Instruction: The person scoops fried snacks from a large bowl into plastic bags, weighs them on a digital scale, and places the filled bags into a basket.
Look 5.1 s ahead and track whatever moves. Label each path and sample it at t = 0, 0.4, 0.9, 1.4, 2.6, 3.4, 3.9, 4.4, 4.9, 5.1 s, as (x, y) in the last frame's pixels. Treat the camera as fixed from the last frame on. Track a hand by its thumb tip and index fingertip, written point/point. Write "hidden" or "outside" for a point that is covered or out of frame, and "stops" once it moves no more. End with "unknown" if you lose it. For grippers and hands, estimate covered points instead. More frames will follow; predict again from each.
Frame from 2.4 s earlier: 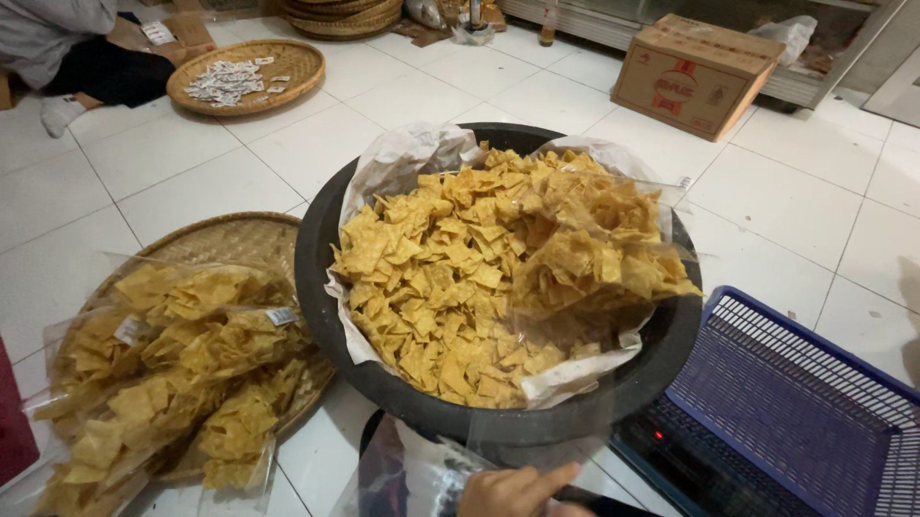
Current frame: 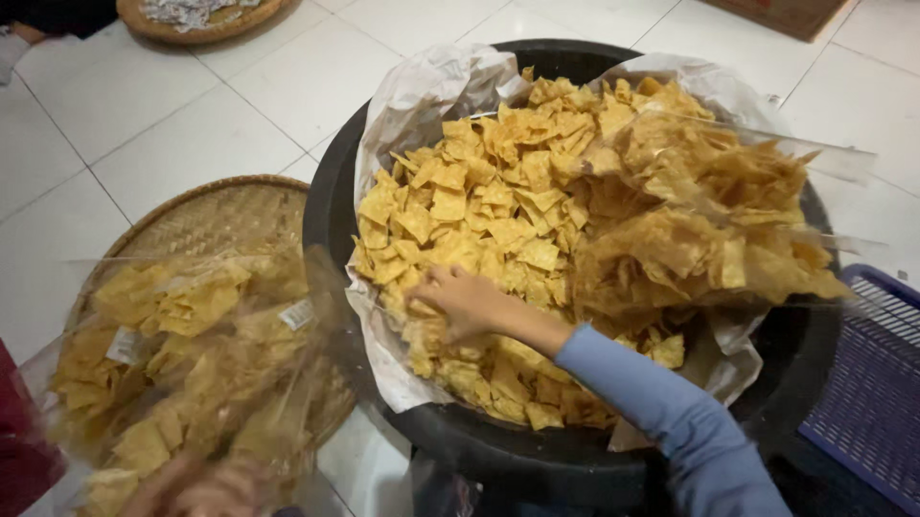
clear plastic snack bag: (266, 373) (509, 313) (488, 280) (515, 277) (551, 341) (471, 295) (486, 268) (501, 265) stops
left hand: (208, 486)/(198, 446) (480, 277)/(484, 234) (522, 226)/(520, 220) (541, 231)/(543, 204) (670, 350)/(669, 353) (538, 237)/(516, 208) (528, 250)/(538, 230) (467, 265)/(481, 263) (520, 244)/(472, 218) (526, 238)/(475, 213)
right hand: (446, 347)/(410, 298) (524, 314)/(504, 282) (596, 245)/(611, 202) (600, 236)/(627, 206) (514, 330)/(518, 260) (552, 252)/(530, 260) (495, 330)/(501, 293) (472, 313)/(474, 272) (475, 339)/(479, 290) (471, 367)/(462, 307)

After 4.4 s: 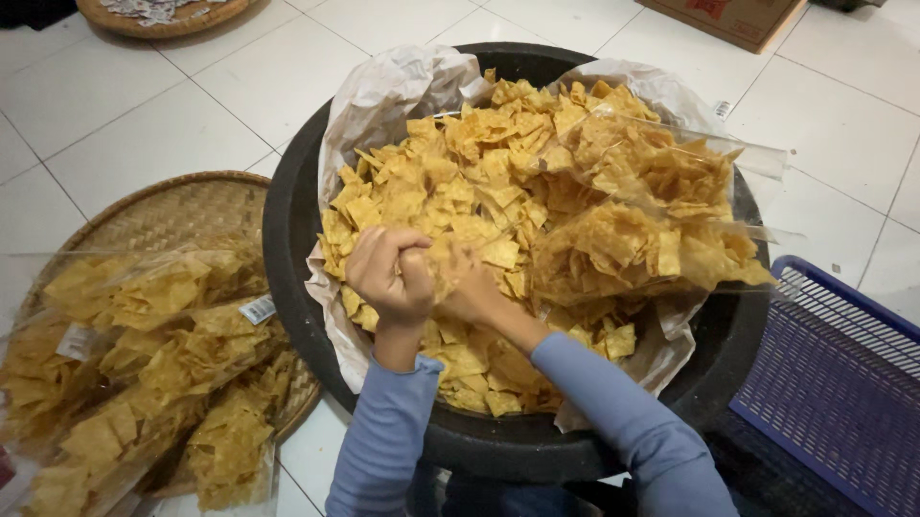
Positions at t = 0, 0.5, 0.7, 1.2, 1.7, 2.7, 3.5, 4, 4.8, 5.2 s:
clear plastic snack bag: (438, 244) (444, 246) (448, 242) (460, 250) (477, 264) (488, 266) (457, 246) (473, 259) (531, 281) (520, 290)
left hand: (406, 243)/(420, 242) (457, 225)/(415, 202) (468, 222)/(419, 197) (467, 231)/(451, 223) (474, 236)/(461, 228) (549, 277)/(548, 259) (451, 226)/(444, 221) (433, 237)/(428, 229) (509, 259)/(502, 252) (532, 279)/(520, 271)
right hand: (430, 299)/(432, 261) (432, 325)/(438, 278) (428, 352)/(421, 295) (436, 360)/(422, 346) (480, 270)/(478, 276) (570, 221)/(574, 190) (447, 382)/(437, 346) (488, 378)/(464, 355) (604, 226)/(641, 217) (544, 272)/(568, 239)

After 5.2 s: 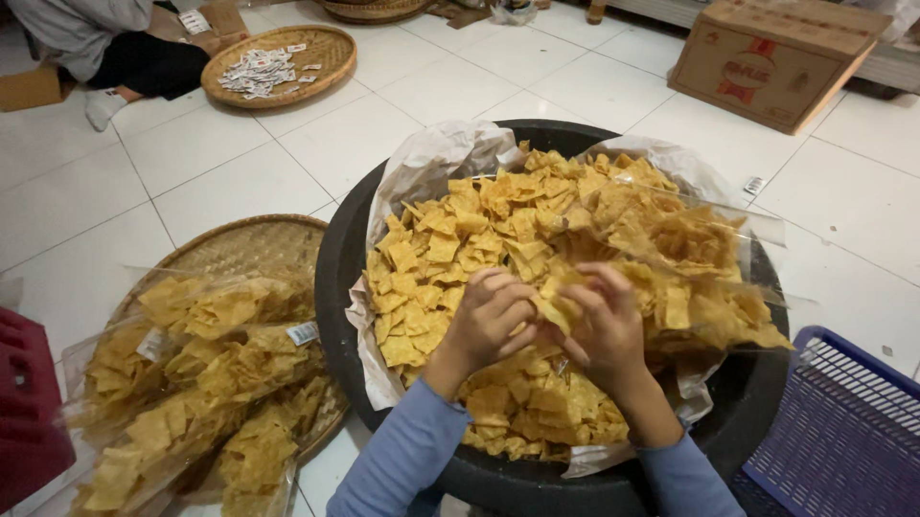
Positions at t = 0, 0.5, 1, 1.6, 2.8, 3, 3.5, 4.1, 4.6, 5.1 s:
clear plastic snack bag: (532, 330) (537, 330) (503, 325) (492, 335) (500, 325) (495, 326) (498, 327) (498, 325) (499, 326) (518, 329)
left hand: (543, 321)/(532, 313) (525, 305)/(510, 301) (496, 271)/(485, 270) (495, 279)/(480, 276) (489, 285)/(480, 276) (488, 282)/(477, 274) (486, 279)/(475, 273) (482, 278)/(473, 274) (481, 275)/(474, 271) (527, 325)/(520, 314)
right hand: (554, 315)/(575, 286) (617, 297)/(622, 287) (524, 452)/(512, 416) (559, 425)/(524, 406) (492, 413)/(492, 382) (475, 444)/(464, 412) (509, 456)/(483, 430) (525, 443)/(489, 422) (563, 374)/(542, 324) (554, 311)/(575, 255)

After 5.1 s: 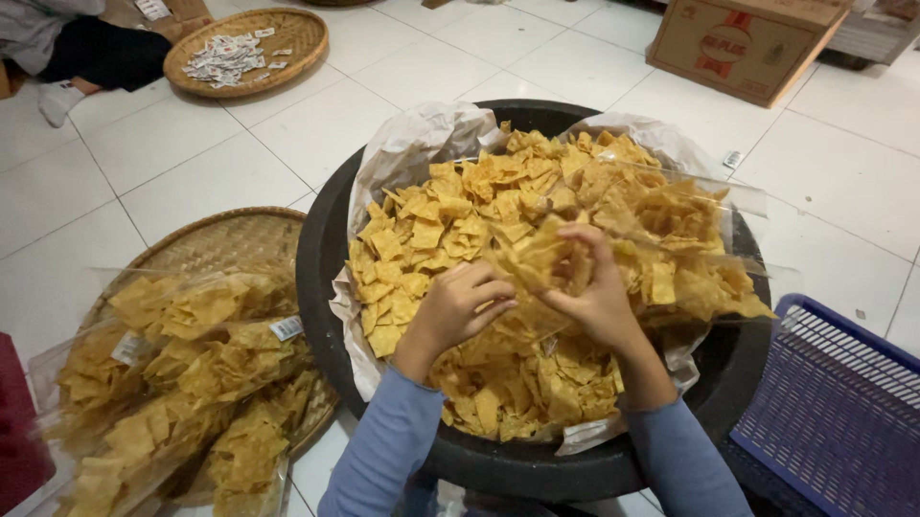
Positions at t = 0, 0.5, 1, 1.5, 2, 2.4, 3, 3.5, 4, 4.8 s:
clear plastic snack bag: (506, 309) (515, 310) (495, 309) (481, 301) (478, 295) (480, 298) (462, 309) (499, 317) (501, 320) (532, 361)
left hand: (514, 304)/(507, 294) (513, 305)/(505, 293) (468, 260)/(463, 256) (447, 258)/(441, 259) (450, 251)/(445, 253) (454, 251)/(451, 249) (445, 249)/(440, 249) (496, 298)/(493, 292) (503, 296)/(495, 292) (545, 338)/(542, 332)
right hand: (540, 289)/(560, 231) (543, 285)/(533, 246) (538, 319)/(529, 311) (490, 416)/(493, 390) (511, 427)/(506, 396) (519, 409)/(509, 386) (553, 356)/(532, 341) (540, 252)/(536, 213) (561, 314)/(541, 303) (541, 365)/(532, 347)

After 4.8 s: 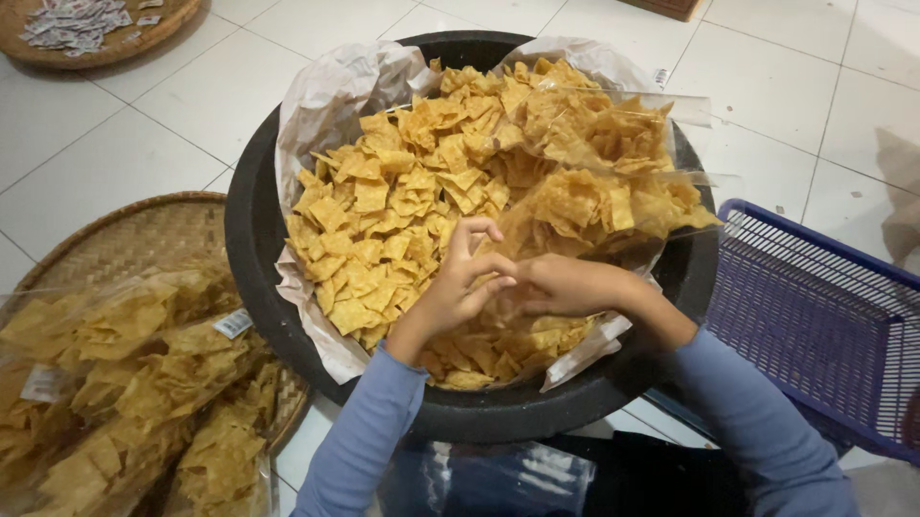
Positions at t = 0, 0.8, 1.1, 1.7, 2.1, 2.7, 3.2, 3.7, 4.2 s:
clear plastic snack bag: (503, 309) (511, 316) (492, 299) (452, 264) (456, 266) (452, 272) (458, 279) (453, 268) (418, 253)
left hand: (514, 284)/(510, 278) (524, 297)/(520, 287) (496, 264)/(492, 262) (423, 216)/(417, 218) (426, 216)/(418, 218) (431, 223)/(425, 224) (454, 248)/(442, 248) (421, 221)/(415, 220) (381, 210)/(378, 210)
right hand: (512, 311)/(501, 294) (495, 313)/(492, 290) (525, 294)/(510, 278) (522, 372)/(498, 344) (522, 356)/(501, 333) (549, 305)/(510, 274) (496, 259)/(460, 213) (543, 278)/(538, 278) (455, 383)/(422, 347)

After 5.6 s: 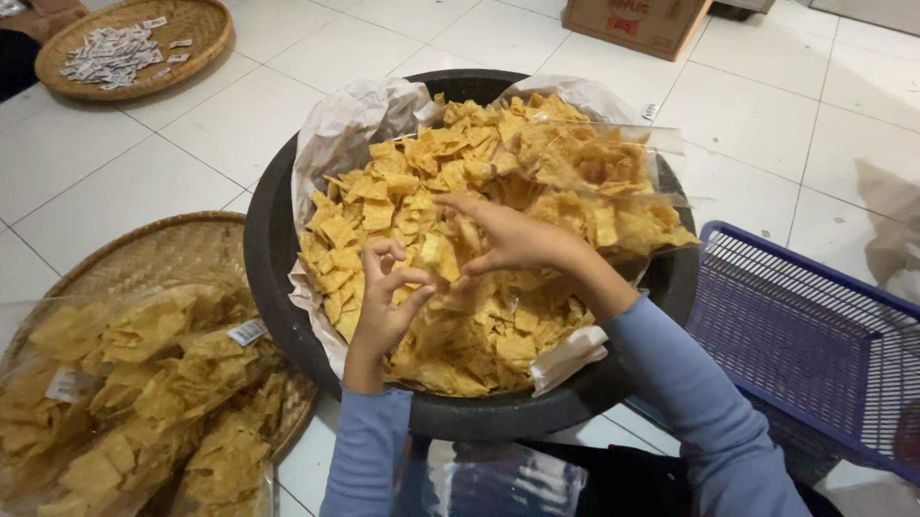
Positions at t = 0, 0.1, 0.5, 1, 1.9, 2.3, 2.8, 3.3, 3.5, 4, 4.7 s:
clear plastic snack bag: (446, 302) (448, 302) (463, 315) (469, 292) (449, 322) (440, 304) (440, 304) (447, 309) (464, 317) (480, 328) (468, 318)
left hand: (438, 291)/(426, 285) (437, 295)/(428, 289) (448, 292)/(440, 284) (456, 264)/(452, 254) (432, 322)/(422, 313) (433, 322)/(426, 314) (434, 324)/(428, 312) (440, 329)/(438, 315) (465, 338)/(464, 321) (479, 342)/(480, 327) (433, 309)/(425, 300)
right hand: (464, 275)/(438, 203) (464, 269)/(441, 216) (501, 266)/(487, 242) (557, 337)/(558, 325) (518, 364)/(503, 344) (509, 384)/(497, 376) (520, 388)/(497, 378) (530, 311)/(511, 280) (490, 283)/(471, 254) (493, 295)/(484, 264) (593, 290)/(583, 272)

